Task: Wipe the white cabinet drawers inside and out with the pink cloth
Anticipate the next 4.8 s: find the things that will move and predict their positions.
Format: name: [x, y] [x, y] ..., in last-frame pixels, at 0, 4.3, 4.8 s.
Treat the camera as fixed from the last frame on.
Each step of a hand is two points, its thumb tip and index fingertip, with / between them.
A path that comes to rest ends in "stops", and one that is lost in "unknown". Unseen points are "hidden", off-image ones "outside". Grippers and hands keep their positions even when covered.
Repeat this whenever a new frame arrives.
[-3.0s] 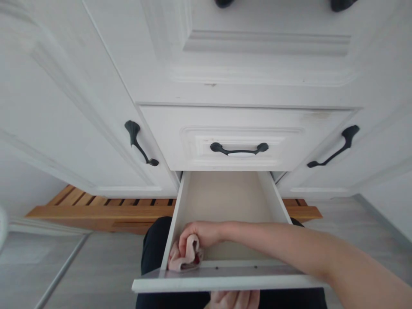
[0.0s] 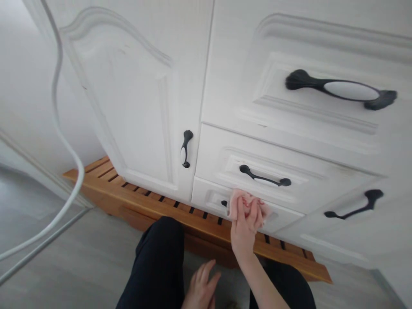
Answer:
pink patterned cloth: [247, 207] outside outside
left hand: [209, 300]/[220, 274] [215, 284]/[214, 275] outside
right hand: [238, 215]/[240, 198] outside/[231, 282] outside/[219, 301]

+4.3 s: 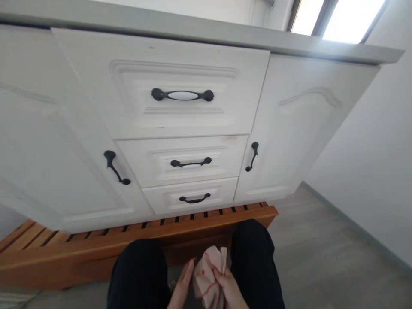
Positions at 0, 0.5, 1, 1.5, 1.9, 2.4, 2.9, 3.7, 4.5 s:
pink patterned cloth: [210, 276] [206, 279] [208, 279] [201, 285] [194, 276] [198, 286] [199, 281] [198, 273] [205, 264]
left hand: [196, 267]/[198, 262] [202, 292]/[207, 284] [201, 281]/[199, 265] [197, 275]/[199, 265] [188, 259]/[188, 258] [181, 256]/[183, 256] [171, 261]/[190, 259] [184, 257]/[191, 254] [176, 288]/[177, 281]
right hand: [213, 269]/[207, 256] [202, 293]/[201, 277] [208, 272]/[206, 264] [206, 278]/[203, 267] [208, 276]/[200, 262] [223, 263]/[200, 271] [208, 294]/[197, 279] [210, 274]/[203, 255] [212, 260]/[207, 257]

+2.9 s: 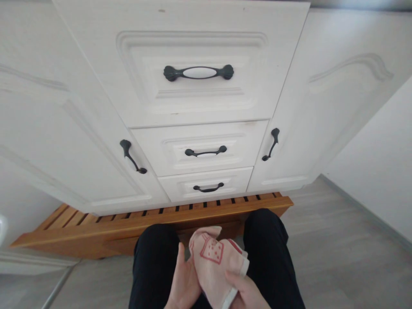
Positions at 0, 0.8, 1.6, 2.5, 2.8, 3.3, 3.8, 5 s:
pink patterned cloth: [217, 264] [217, 258] [224, 250] [225, 262] [213, 267] [219, 263] [221, 258] [219, 268]
left hand: [190, 244]/[207, 243] [203, 242]/[209, 240] [197, 269]/[197, 263] [209, 263]/[218, 247] [206, 263]/[209, 243] [204, 266]/[208, 249] [203, 273]/[209, 253] [219, 281]/[219, 267]
right hand: [227, 277]/[215, 262] [228, 260]/[220, 241] [232, 247]/[226, 244] [244, 228]/[225, 229] [231, 267]/[213, 258] [233, 265]/[226, 242] [242, 252]/[235, 256] [215, 288]/[210, 269]

